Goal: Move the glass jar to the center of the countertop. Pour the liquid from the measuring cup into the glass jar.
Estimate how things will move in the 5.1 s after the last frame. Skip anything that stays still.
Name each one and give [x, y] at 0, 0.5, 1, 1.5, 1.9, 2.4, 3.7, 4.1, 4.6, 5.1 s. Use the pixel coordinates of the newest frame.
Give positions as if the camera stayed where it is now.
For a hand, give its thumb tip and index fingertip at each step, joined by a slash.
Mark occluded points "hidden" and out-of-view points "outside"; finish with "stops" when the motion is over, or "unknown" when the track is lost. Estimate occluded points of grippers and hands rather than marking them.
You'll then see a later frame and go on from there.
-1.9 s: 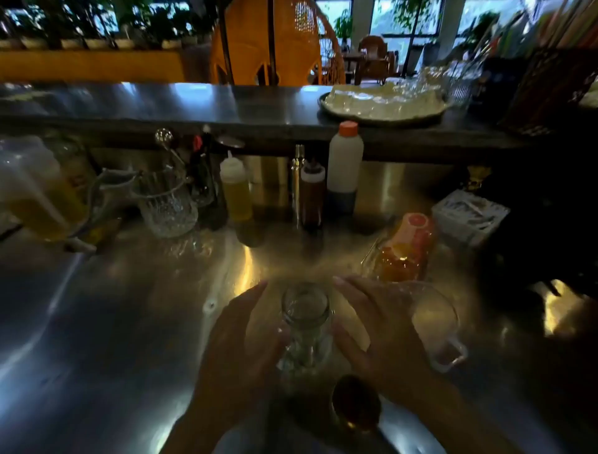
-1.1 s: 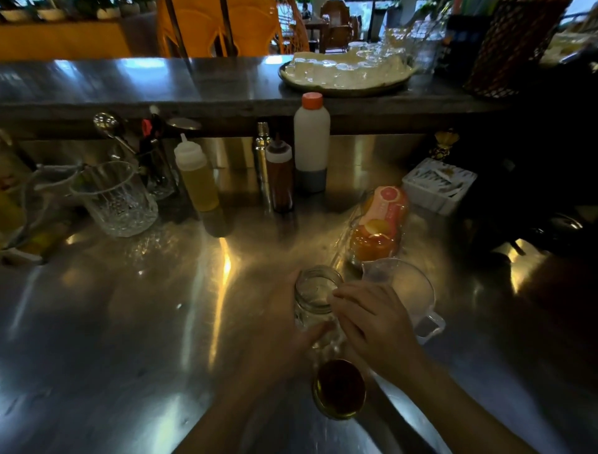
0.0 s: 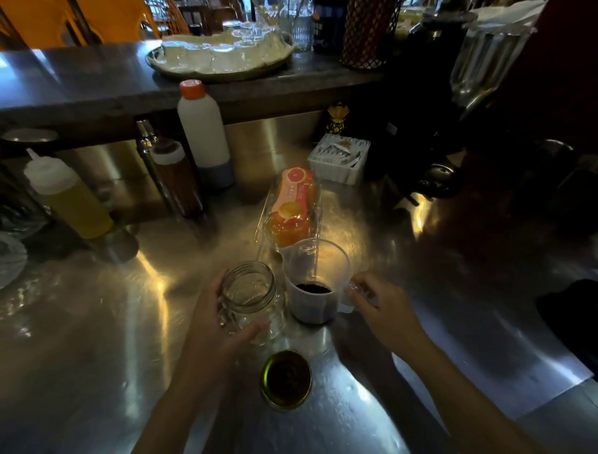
glass mason jar: [252, 301] [256, 300] [261, 301] [266, 299] [267, 297] [268, 297] [271, 300] stops
clear plastic measuring cup: [316, 280] [333, 264] [331, 237] [296, 228] [274, 231] [259, 236] [249, 243] [243, 234] [242, 236] [239, 238]
right hand: [347, 288]/[345, 288] [356, 251]/[352, 245] [350, 193]/[340, 199] [278, 182]/[290, 185] [239, 201]/[252, 193] [219, 230]/[231, 208] [212, 268]/[219, 240] [212, 268]/[221, 238] [213, 271]/[223, 239] [212, 280]/[222, 249]

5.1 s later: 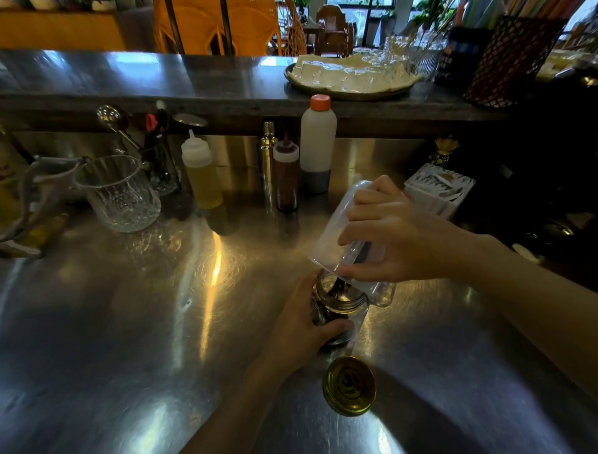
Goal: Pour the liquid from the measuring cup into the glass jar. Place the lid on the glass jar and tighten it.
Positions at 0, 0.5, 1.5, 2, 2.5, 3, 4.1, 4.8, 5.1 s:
clear plastic measuring cup: [354, 239] [352, 241] [394, 263] [407, 292] [411, 293] [403, 310] stops
gold metal jar lid: [349, 386] [349, 386] [349, 386] [349, 386] [349, 386] [349, 384] [341, 286] [342, 287] [338, 290]
left hand: [353, 323]/[336, 272] [355, 323]/[334, 270] [357, 326]/[335, 272] [352, 327]/[328, 271] [348, 325]/[326, 273] [346, 326]/[322, 273] [354, 324]/[334, 274] stops
right hand: [333, 267]/[341, 244] [337, 278]/[343, 254] [434, 246]/[431, 255] [439, 315]/[431, 303] [421, 309]/[420, 302] [340, 414]/[335, 356] [332, 310]/[326, 263] [343, 308]/[312, 266] [331, 311]/[308, 270]

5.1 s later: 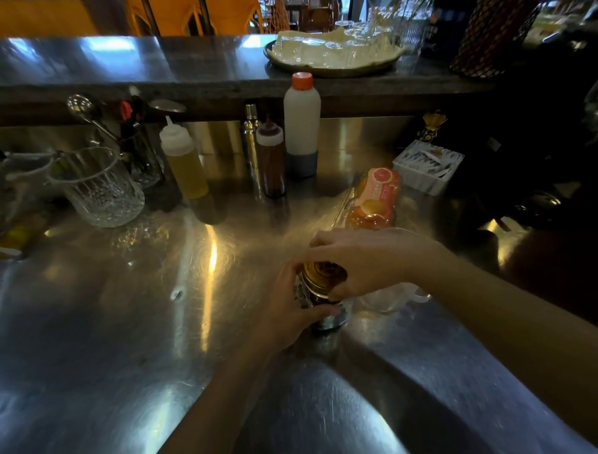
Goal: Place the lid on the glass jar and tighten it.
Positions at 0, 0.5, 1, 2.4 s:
glass mason jar: [325, 298] [328, 299] [333, 309] [339, 322]
gold metal jar lid: [326, 272] [329, 274] [332, 284] [339, 292]
left hand: [340, 310]/[319, 257] [343, 309]/[321, 253] [343, 323]/[333, 271] [359, 334]/[330, 283]
right hand: [320, 294]/[295, 254] [310, 290]/[307, 243] [314, 300]/[315, 267] [317, 298]/[325, 255]

